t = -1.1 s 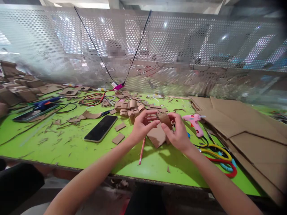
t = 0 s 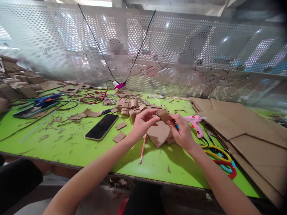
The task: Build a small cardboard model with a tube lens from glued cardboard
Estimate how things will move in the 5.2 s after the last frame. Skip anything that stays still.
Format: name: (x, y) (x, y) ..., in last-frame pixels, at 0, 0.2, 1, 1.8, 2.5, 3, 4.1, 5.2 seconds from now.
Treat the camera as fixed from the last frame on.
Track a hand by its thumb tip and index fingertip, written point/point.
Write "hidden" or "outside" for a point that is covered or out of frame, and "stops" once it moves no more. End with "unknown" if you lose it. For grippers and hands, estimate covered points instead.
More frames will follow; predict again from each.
curled brown cardboard strip: (164, 116) (164, 116) (163, 117) (164, 118) (169, 112) (170, 107) (170, 104) (168, 100)
left hand: (160, 118)/(158, 112) (160, 118)/(159, 112) (156, 114)/(161, 107) (159, 119)/(161, 111) (160, 121)/(160, 112) (161, 125)/(163, 116) (162, 126)/(165, 117) (162, 128)/(167, 121)
right hand: (169, 121)/(166, 118) (168, 121)/(166, 118) (168, 123)/(164, 119) (169, 123)/(166, 121) (166, 124)/(164, 118) (168, 122)/(166, 123) (168, 124)/(166, 123) (176, 126)/(168, 119)

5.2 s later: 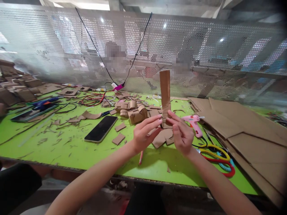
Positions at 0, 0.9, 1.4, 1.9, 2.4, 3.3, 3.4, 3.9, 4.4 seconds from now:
curled brown cardboard strip: (166, 100) (168, 100) (169, 104) (167, 112) (166, 116) (164, 113) (165, 115) (162, 117) (172, 124)
right hand: (174, 126)/(166, 120) (168, 124)/(173, 112) (168, 122)/(167, 121) (168, 122)/(166, 121) (168, 122)/(166, 122) (165, 122)/(163, 123) (166, 122)/(163, 122) (168, 121)/(165, 120) (164, 124)/(162, 126)

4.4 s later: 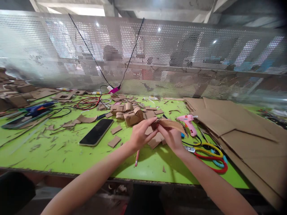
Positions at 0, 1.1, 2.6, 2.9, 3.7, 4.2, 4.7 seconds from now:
curled brown cardboard strip: (166, 124) (145, 138) (151, 135) (155, 122) (167, 123) (156, 119) (157, 111)
left hand: (157, 130)/(158, 119) (161, 141)/(155, 125) (158, 129)/(157, 122) (156, 127)/(158, 121) (157, 128)/(160, 122) (155, 125)/(159, 124) (154, 119)/(154, 122)
right hand: (158, 125)/(156, 127) (159, 132)/(158, 133) (159, 124)/(159, 123) (161, 122)/(159, 124) (159, 124)/(158, 126) (160, 124)/(157, 120) (156, 127)/(156, 121)

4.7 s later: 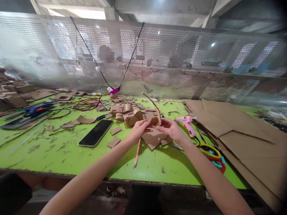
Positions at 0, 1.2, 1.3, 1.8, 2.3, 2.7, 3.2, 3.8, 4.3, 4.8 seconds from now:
curled brown cardboard strip: (157, 112) (155, 107) (156, 107) (159, 109) (159, 110) (161, 108) (163, 111) (164, 112) stops
pink hot glue gun: (187, 123) (187, 123) (186, 122) (191, 114) (192, 109) (165, 125) stops
left hand: (153, 120)/(154, 122) (146, 115)/(147, 114) (145, 114)/(147, 113) (148, 117)/(146, 110) (151, 120)/(146, 112) (150, 120)/(145, 109) (151, 122)/(148, 111) stops
right hand: (155, 128)/(155, 122) (189, 129)/(195, 130) (185, 127)/(192, 132) (187, 117)/(188, 118) (184, 114)/(185, 113) (165, 126)/(167, 126) (168, 125)/(171, 130) (169, 126)/(174, 131) (167, 127)/(173, 132) (170, 127)/(172, 130)

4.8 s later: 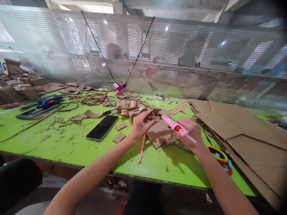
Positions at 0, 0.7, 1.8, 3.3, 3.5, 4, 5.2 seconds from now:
curled brown cardboard strip: (170, 112) (173, 115) (174, 115) (162, 106) (168, 112) (181, 122) (180, 121)
pink hot glue gun: (175, 126) (173, 129) (176, 127) (194, 122) (195, 125) (192, 124) (192, 124)
left hand: (158, 121)/(154, 110) (160, 123)/(157, 112) (160, 123)/(156, 112) (150, 110)/(148, 111) (154, 116)/(151, 110) (163, 130)/(160, 116) (166, 133)/(165, 121)
right hand: (176, 126)/(178, 130) (172, 127)/(176, 131) (176, 126)/(180, 132) (189, 119)/(195, 124) (195, 121)/(201, 127) (169, 124)/(165, 128) (169, 127)/(171, 133)

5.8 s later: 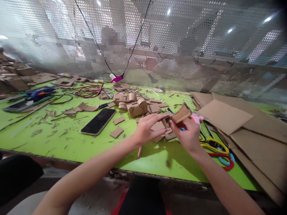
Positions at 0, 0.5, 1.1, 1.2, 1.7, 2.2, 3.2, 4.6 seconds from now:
curled brown cardboard strip: (178, 116) (181, 117) (181, 120) (180, 121) (173, 142) (165, 139) (159, 114) (149, 107)
left hand: (168, 130)/(169, 117) (169, 129)/(169, 117) (167, 128)/(165, 117) (168, 129)/(166, 117) (169, 133)/(168, 121) (164, 127)/(166, 118) (168, 127)/(166, 120) (158, 114)/(153, 106)
right hand: (171, 122)/(172, 124) (173, 121)/(174, 120) (173, 121)/(174, 118) (173, 122)/(174, 118) (173, 128)/(171, 126) (171, 127)/(166, 121) (174, 121)/(167, 117) unknown

